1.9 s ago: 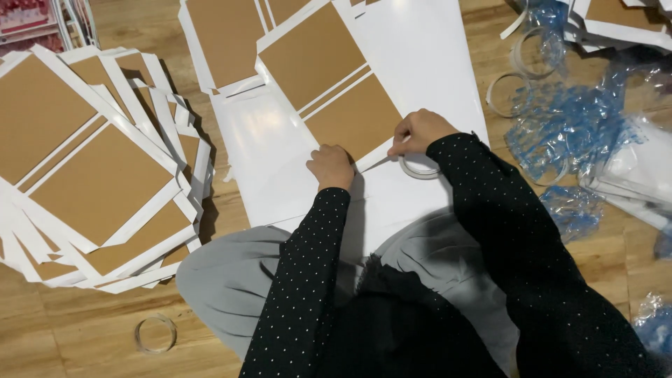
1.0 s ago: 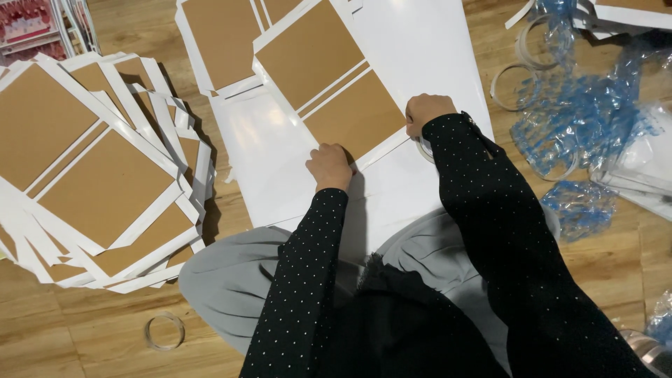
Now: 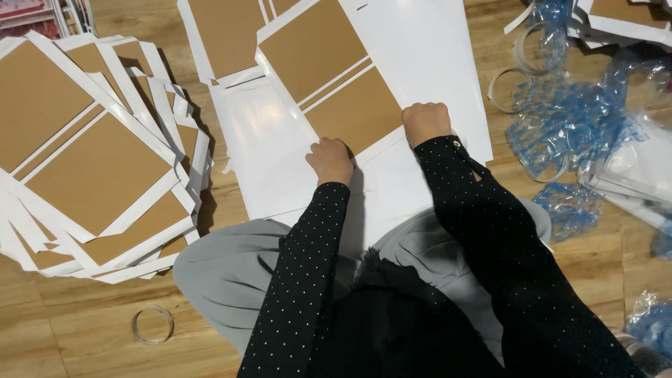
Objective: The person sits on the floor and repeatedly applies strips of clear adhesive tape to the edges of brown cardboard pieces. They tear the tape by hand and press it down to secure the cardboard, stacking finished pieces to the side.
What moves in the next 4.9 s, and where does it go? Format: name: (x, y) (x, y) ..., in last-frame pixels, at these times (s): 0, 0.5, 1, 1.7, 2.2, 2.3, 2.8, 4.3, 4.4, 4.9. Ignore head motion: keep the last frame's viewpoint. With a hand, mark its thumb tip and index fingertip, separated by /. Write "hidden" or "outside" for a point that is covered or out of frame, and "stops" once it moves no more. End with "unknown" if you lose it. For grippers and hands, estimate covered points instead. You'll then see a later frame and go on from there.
brown cardboard piece with white border: (331, 81) (332, 84) (330, 83) (330, 83) (329, 82) (328, 83) (332, 88) (252, 86) (170, 88) (76, 128)
roll of adhesive tape: (436, 148) (453, 154) (417, 167) (425, 159) (419, 161) (414, 164) (414, 195) stops
left hand: (336, 163)/(336, 155) (385, 155)/(396, 137) (386, 161)/(398, 140) (384, 157)/(399, 136) (383, 157)/(398, 132) (382, 156)/(396, 132) (381, 168)/(391, 139) (217, 107)/(181, 80) (133, 121)/(82, 103) (144, 185)/(111, 165)
right hand: (418, 122)/(416, 128) (413, 126)/(408, 127) (410, 131)/(416, 128) (414, 128)/(413, 126) (408, 130)/(411, 127) (410, 130)/(411, 128) (417, 126)/(432, 118) (402, 170)/(422, 140) (401, 172)/(421, 144) (397, 183)/(410, 158)

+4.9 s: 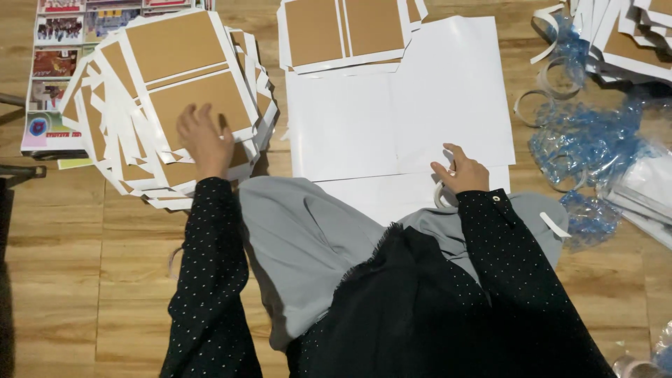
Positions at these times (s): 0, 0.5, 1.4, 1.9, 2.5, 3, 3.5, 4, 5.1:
brown cardboard piece with white border: (344, 27) (344, 27) (348, 19) (394, 73) (408, 102) (404, 104) (394, 100) stops
roll of adhesive tape: (447, 196) (447, 196) (447, 196) (447, 196) (447, 196) (447, 196) (435, 186) (422, 175) (420, 193)
left hand: (225, 131)/(208, 108) (259, 133)/(257, 125) (330, 66)/(340, 68) (436, 121)/(446, 121) (375, 165)/(375, 143) (376, 162)/(361, 146) (369, 146)/(369, 134) (407, 154)/(403, 144) (399, 178)/(401, 178)
right hand: (432, 163)/(445, 148) (433, 163)/(442, 153) (436, 142)/(433, 144) (466, 131)/(466, 125) (458, 152)/(457, 150) (433, 165)/(442, 156) (375, 192)/(381, 171) (431, 166)/(428, 159) (416, 177)/(418, 175)

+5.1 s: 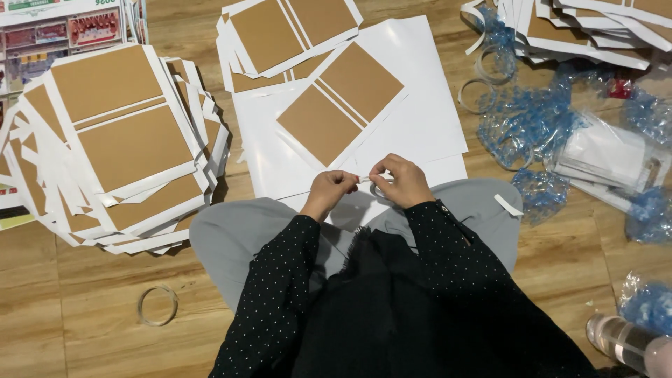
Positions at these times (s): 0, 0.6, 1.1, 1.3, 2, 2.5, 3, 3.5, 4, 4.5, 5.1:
brown cardboard piece with white border: (340, 103) (343, 99) (346, 95) (346, 105) (346, 114) stops
roll of adhesive tape: (382, 191) (405, 142) (400, 162) (397, 159) (347, 189) (347, 188) (347, 190) (346, 190) (346, 189) (370, 169) (430, 140)
left hand: (357, 179)/(360, 180) (333, 165)/(318, 146) (320, 149)/(311, 124) (318, 158)/(312, 132) (314, 174)/(312, 161) (315, 173)/(313, 164) (315, 173)/(313, 165) (316, 178)/(314, 165) (315, 170)/(315, 158) stops
right hand: (373, 177)/(375, 174) (392, 115)/(397, 115) (382, 136)/(393, 138) (380, 136)/(385, 137) (326, 169)/(328, 168) (326, 168)/(326, 167) (326, 169)/(326, 168) (327, 169)/(327, 169) (327, 169)/(329, 168) (344, 157)/(346, 145) (408, 131)/(411, 124)

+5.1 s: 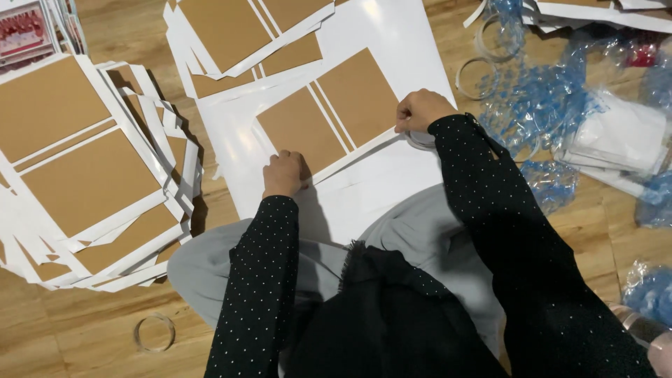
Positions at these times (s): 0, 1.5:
right hand: (397, 130)/(401, 121) (412, 117)/(416, 119)

